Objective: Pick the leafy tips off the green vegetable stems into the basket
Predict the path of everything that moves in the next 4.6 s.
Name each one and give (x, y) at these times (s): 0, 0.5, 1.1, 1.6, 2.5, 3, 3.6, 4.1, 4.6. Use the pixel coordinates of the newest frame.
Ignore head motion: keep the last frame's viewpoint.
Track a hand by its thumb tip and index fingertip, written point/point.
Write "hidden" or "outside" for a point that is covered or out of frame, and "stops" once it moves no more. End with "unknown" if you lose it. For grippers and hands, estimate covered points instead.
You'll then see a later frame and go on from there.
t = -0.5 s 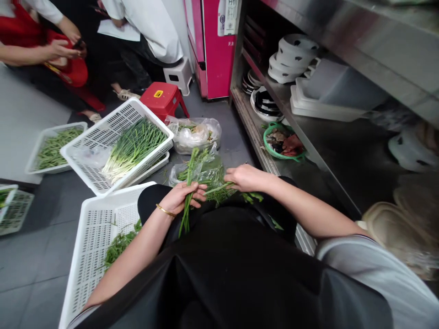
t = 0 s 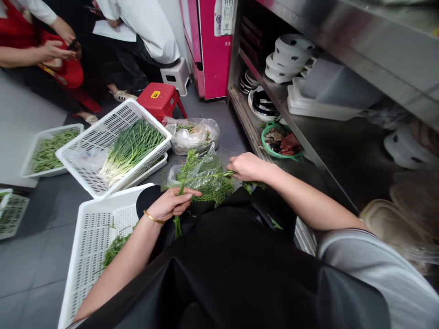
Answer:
small bunch of green stems: (181, 194) (173, 189) (184, 192) (187, 189) (180, 192) (173, 196) (182, 197) (183, 192) (180, 199)
handful of leafy tips: (248, 184) (254, 201) (238, 199) (255, 174) (247, 189) (242, 198) (241, 196) (240, 195) (243, 196)
left hand: (194, 194)/(200, 195) (186, 192)/(196, 182) (198, 203)/(205, 186) (200, 188)/(205, 180) (194, 189)/(199, 195) (189, 188)/(187, 195) (200, 194)/(196, 200) (199, 192)/(197, 196) (192, 201)/(190, 206)
right hand: (228, 178)/(230, 177) (232, 193)/(234, 191) (226, 181)/(228, 181) (243, 152)/(244, 159) (219, 177)/(212, 172) (227, 181)/(231, 182) (208, 191)/(208, 191) (225, 181)/(227, 178) (232, 180)/(234, 182)

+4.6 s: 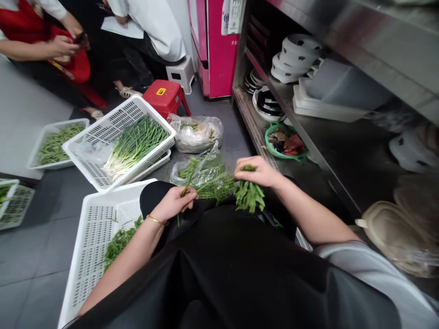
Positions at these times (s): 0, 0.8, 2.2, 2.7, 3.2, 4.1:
handful of leafy tips: (249, 192) (263, 186) (230, 196) (145, 187) hidden hidden
left hand: (197, 195)/(195, 200) (202, 187)/(202, 187) (208, 182)/(207, 189) unknown
right hand: (239, 175)/(240, 178) (245, 170)/(246, 172) (213, 186)/(214, 186) (130, 171)/(137, 171) (181, 166)/(185, 165) (190, 161)/(188, 162)

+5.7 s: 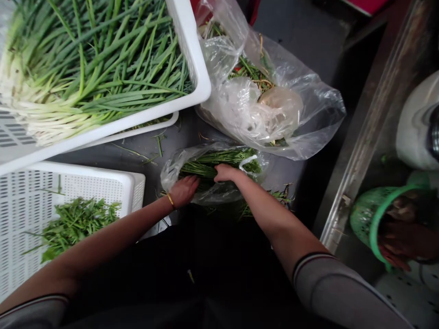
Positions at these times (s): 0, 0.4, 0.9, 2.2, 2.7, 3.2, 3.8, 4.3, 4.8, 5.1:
clear plastic bag of green stems: (213, 172) (212, 175) (213, 170) hidden (213, 169) (212, 168) (214, 170) (210, 172) (215, 223) hidden
large bunch of leafy green shoots: (215, 165) (215, 168) (218, 165) (213, 166) (215, 162) (216, 162) (293, 156) (324, 198) hidden hidden
left hand: (193, 192)/(200, 183) (185, 192)/(189, 192) (198, 179)/(195, 178) unknown
right hand: (214, 182)/(214, 171) (206, 187)/(206, 179) (217, 183)/(216, 175) (214, 179)/(212, 176) (212, 178)/(211, 170) (215, 174)/(212, 168) (259, 170)/(254, 165) (345, 203)/(363, 194) unknown

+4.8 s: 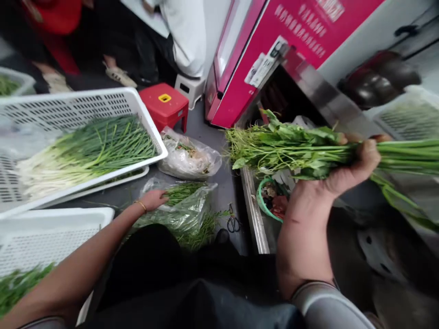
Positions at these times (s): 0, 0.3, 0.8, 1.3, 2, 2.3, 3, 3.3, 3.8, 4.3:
clear plastic bag of green stems: (177, 206) (215, 236) stops
large bunch of leafy green shoots: (224, 196) (249, 224) (302, 279) (312, 281) (231, 258) (238, 265) (239, 219) (233, 220) (224, 223) (176, 229)
left hand: (169, 197)/(169, 196) (172, 199)/(190, 204) outside outside outside outside outside/(245, 328) outside/(241, 308) outside/(236, 305) outside/(213, 311)

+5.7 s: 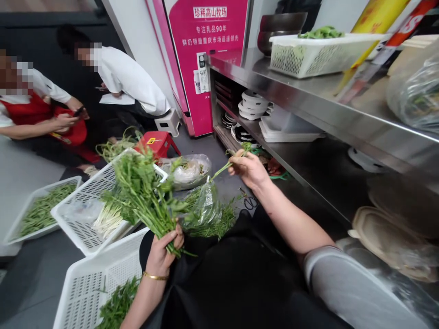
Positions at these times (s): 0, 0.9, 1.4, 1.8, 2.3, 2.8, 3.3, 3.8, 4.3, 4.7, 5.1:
large bunch of leafy green shoots: (145, 194) (160, 202) (155, 199) (161, 198) (164, 201) (174, 193) (174, 195) (177, 196) (162, 197) (166, 196) (171, 198)
left hand: (178, 232)/(177, 225) (184, 247)/(183, 247) (179, 246)/(180, 245) (180, 253)/(179, 248) (186, 232)/(186, 229) (193, 233)/(195, 222) (196, 228)/(197, 228) (198, 232)/(198, 232) (184, 232)/(185, 222) (187, 235)/(188, 223) (189, 239)/(192, 227)
right hand: (234, 161)/(238, 160) (211, 195)/(213, 191) (242, 203)/(242, 199) (215, 188)/(215, 196) (222, 206)/(228, 207) (190, 197)/(198, 201) (202, 196)/(201, 195) (196, 216)/(198, 216) (306, 149)/(294, 164) (214, 196)/(207, 192) (201, 196)/(197, 195)

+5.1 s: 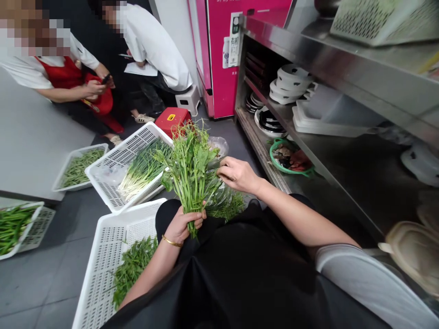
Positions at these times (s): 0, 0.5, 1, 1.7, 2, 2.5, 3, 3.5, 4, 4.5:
large bunch of leafy green shoots: (189, 174) (191, 173) (196, 174) (200, 175) (197, 175) (203, 174) (202, 179) (201, 175) (197, 176) (189, 176)
left hand: (204, 215)/(206, 204) (205, 217)/(208, 206) (208, 218)/(211, 207) (209, 215)/(211, 206) (208, 212)/(207, 211) (214, 218)/(213, 219) (211, 215)/(210, 218) (209, 216)/(210, 218) (210, 213)/(210, 213) (202, 213)/(203, 215)
right hand: (220, 176)/(216, 175) (219, 178)/(213, 175) (236, 174)/(233, 173) (247, 164)/(246, 166) (275, 178)/(271, 182) (212, 190)/(213, 189) unknown

